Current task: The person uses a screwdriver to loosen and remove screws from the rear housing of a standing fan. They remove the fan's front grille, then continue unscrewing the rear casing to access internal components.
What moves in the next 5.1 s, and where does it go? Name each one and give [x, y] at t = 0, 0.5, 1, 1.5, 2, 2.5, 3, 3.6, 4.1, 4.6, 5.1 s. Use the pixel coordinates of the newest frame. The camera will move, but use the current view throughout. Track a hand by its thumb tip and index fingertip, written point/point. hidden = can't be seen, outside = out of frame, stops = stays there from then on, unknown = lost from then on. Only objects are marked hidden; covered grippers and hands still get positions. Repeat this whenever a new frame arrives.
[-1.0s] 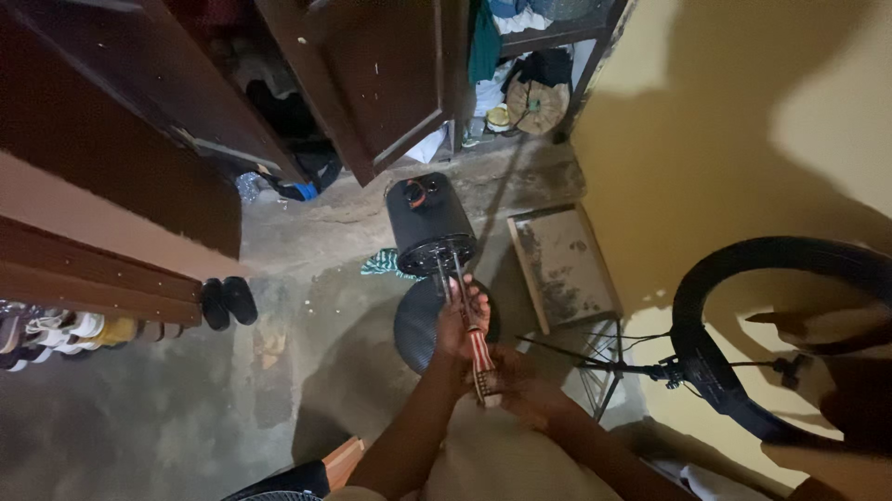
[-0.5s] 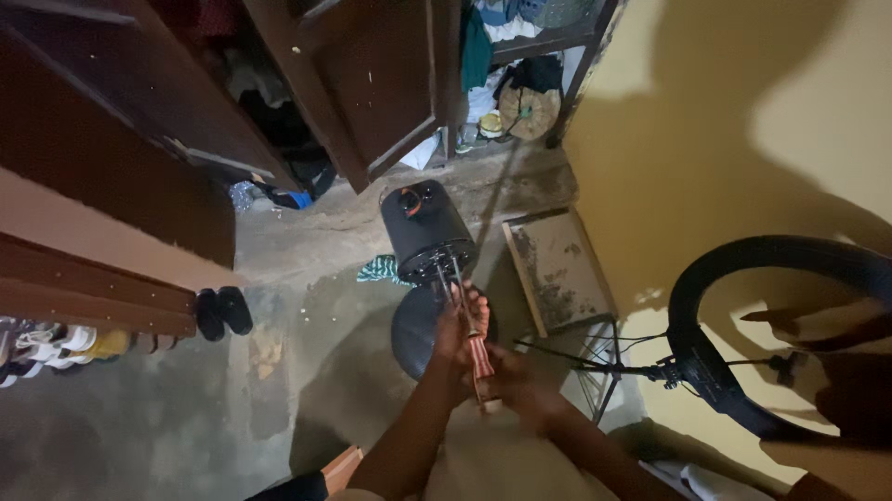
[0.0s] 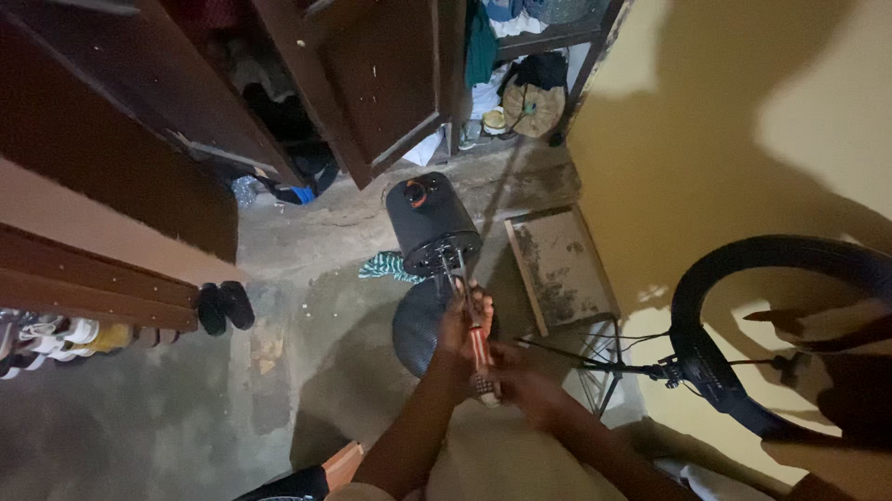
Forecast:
screwdriver with red and white striped handle: [475, 331] [478, 335] [487, 327] [484, 326] [483, 326] [479, 324] [483, 325] [494, 320] [494, 315] [497, 318] [508, 314]
right hand: [481, 366]/[476, 352] [498, 372]/[473, 359] [517, 351]/[491, 347] [509, 342]/[492, 350] [509, 353]/[486, 350] [483, 370]/[474, 354] [493, 356]/[482, 340] [499, 358]/[503, 335] [505, 351]/[505, 337] [497, 345]/[508, 310] [524, 345]/[532, 331]

